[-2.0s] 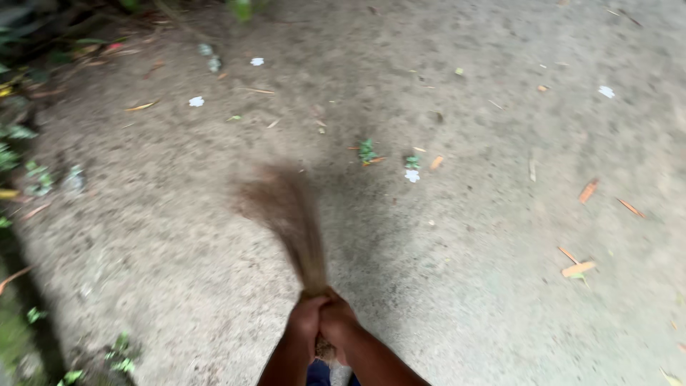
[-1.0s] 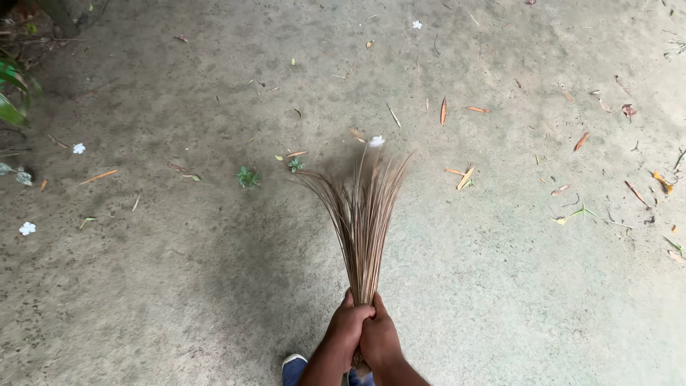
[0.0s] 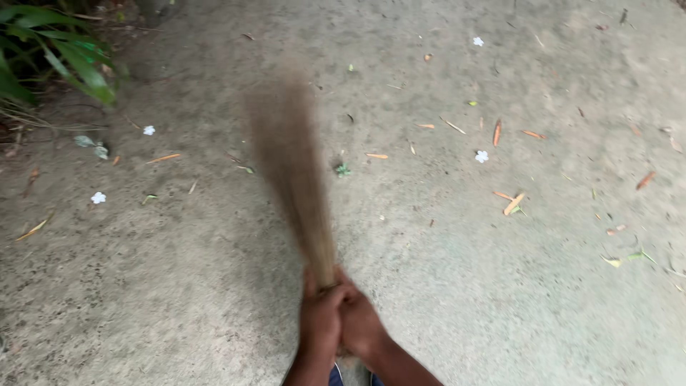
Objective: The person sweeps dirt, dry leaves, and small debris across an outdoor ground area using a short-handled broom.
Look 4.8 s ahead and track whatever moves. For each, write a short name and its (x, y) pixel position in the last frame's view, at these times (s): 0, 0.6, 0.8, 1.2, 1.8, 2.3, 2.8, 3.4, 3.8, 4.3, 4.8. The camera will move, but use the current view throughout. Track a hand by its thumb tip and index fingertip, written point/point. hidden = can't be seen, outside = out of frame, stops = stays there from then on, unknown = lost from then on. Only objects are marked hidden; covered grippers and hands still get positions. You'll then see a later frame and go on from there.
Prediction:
short straw broom: (304, 209) (302, 214) (278, 204) (145, 257) (235, 163) (24, 240) (133, 187) (145, 151) (265, 108) (166, 100) (270, 61)
left hand: (342, 286)/(314, 268) (300, 276)/(300, 256) (278, 276)/(271, 258) (190, 279)/(195, 278) (236, 231)/(232, 216) (83, 275)/(87, 274) (127, 243)/(140, 236) (163, 189)/(170, 193) (238, 159)/(246, 151) (188, 136)/(194, 142) (238, 94)/(248, 90)
right hand: (334, 300)/(336, 277) (299, 278)/(309, 262) (269, 279)/(278, 260) (193, 286)/(182, 277) (235, 233)/(250, 213) (94, 284)/(91, 269) (114, 246)/(139, 235) (157, 196)/(175, 191) (233, 161)/(256, 152) (189, 151)/(199, 141) (228, 130)/(240, 127)

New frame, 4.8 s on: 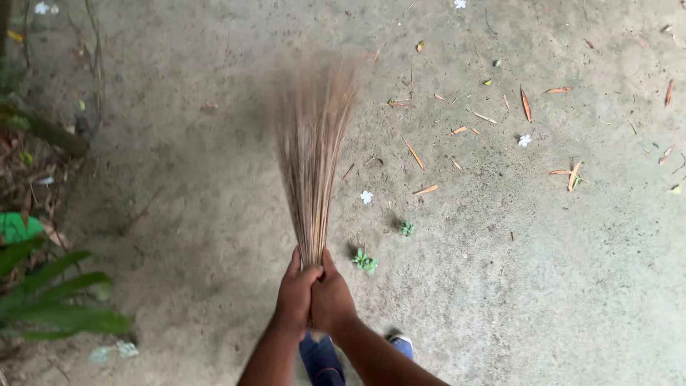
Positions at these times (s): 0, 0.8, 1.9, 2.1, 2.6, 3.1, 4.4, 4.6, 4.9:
short straw broom: (311, 188) (297, 119) (250, 34) (192, 65) outside (129, 14) outside outside outside
left hand: (317, 268)/(309, 243) (291, 181)/(289, 166) (271, 96)/(258, 97) (239, 106)/(233, 118) (268, 44)/(277, 44) (171, 45)/(180, 60) outside outside outside
right hand: (306, 297)/(312, 279) (292, 191)/(307, 175) (262, 94)/(278, 94) (243, 116)/(240, 108) (267, 50)/(286, 52) (173, 50)/(175, 50) outside outside outside

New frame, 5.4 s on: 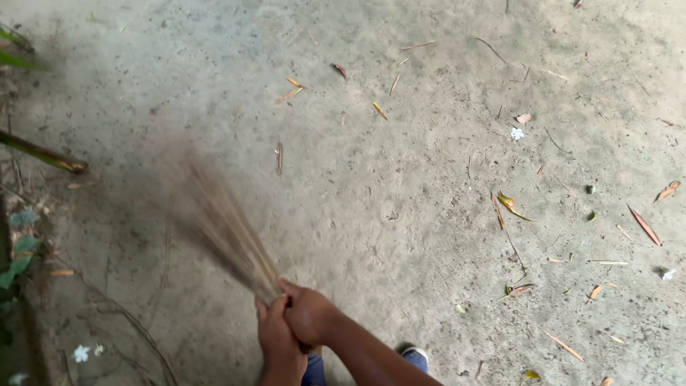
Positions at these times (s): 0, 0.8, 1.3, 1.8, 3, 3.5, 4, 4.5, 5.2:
short straw broom: (230, 241) (287, 184) (353, 225) (256, 183) (339, 100) (372, 85) (425, 170) (344, 256) (384, 309)
left hand: (281, 298)/(260, 300) (301, 265)/(295, 250) (321, 318)/(325, 290) (283, 224)/(290, 222) (325, 149)/(325, 147) (362, 143)/(352, 142) (349, 190)/(351, 204) (310, 242)/(303, 258) (321, 282)/(314, 290)
right hand: (291, 309)/(285, 281) (303, 280)/(313, 261) (314, 322)/(337, 305) (279, 232)/(280, 213) (322, 153)/(333, 152) (354, 148)/(368, 155) (336, 188)/(343, 193) (295, 236)/(303, 231) (313, 276)/(331, 284)

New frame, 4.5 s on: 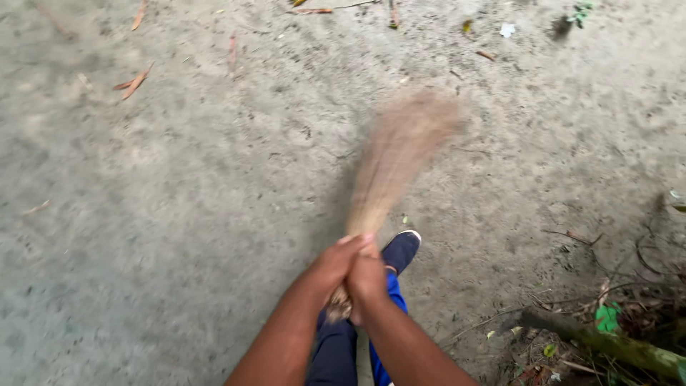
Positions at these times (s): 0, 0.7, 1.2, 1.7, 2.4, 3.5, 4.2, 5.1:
short straw broom: (375, 198) (427, 162) (361, 96) (503, 122) (397, 87) (370, 349) (338, 228) (251, 31)
left hand: (363, 236)/(374, 241) (399, 224)/(403, 230) (399, 170)/(404, 170) (479, 169)/(476, 179) (388, 171)/(391, 175) outside (313, 282)/(322, 282) (249, 122)/(261, 129)
right hand: (351, 250)/(343, 240) (394, 232)/(399, 213) (401, 178)/(393, 159) (479, 174)/(470, 160) (386, 174)/(392, 151) outside/(305, 377) (305, 296)/(330, 263) (240, 124)/(249, 99)

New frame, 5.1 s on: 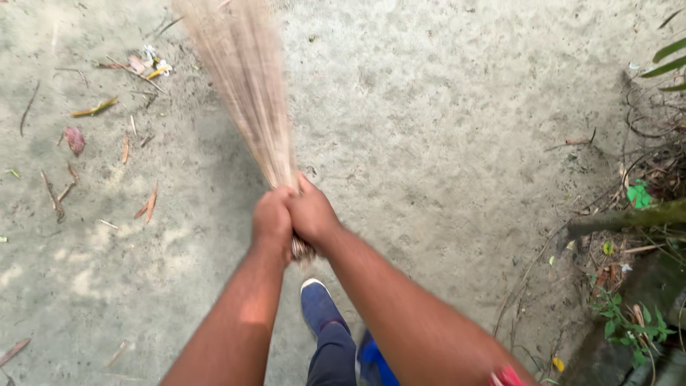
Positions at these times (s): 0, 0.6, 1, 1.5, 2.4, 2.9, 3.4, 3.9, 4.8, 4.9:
short straw broom: (260, 123) (274, 94) (360, 11) (337, 32) outside outside outside outside outside outside
left hand: (289, 192)/(298, 193) (305, 137)/(316, 145) (367, 74)/(371, 80) (379, 73)/(387, 78) (366, 12)/(374, 22) outside outside outside outside outside
right hand: (287, 197)/(280, 175) (307, 150)/(297, 148) (370, 79)/(360, 72) (375, 77)/(360, 81) (364, 18)/(351, 25) outside outside outside outside outside

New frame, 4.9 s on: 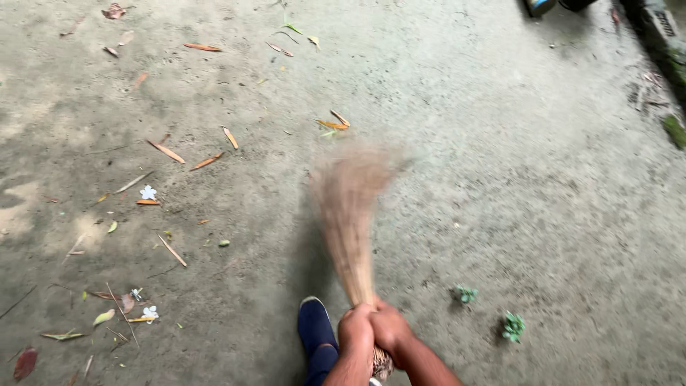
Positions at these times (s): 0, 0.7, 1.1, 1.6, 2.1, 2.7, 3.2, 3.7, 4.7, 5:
short straw broom: (352, 247) (358, 189) (260, 171) (398, 133) (295, 88) (297, 93) (291, 35) (234, 39) outside outside
left hand: (367, 304)/(376, 304) (354, 242)/(359, 241) (310, 216)/(314, 216) (389, 174)/(396, 181) (346, 136)/(347, 133) (330, 128)/(339, 133) (310, 80)/(313, 81) (283, 63)/(289, 69) (308, 8)/(310, 19) outside
right hand: (363, 313)/(355, 301) (351, 252)/(344, 239) (305, 221)/(298, 213) (384, 188)/(384, 182) (345, 138)/(342, 131) (329, 125)/(326, 130) (311, 88)/(311, 82) (282, 69)/(276, 72) outside/(301, 1) outside

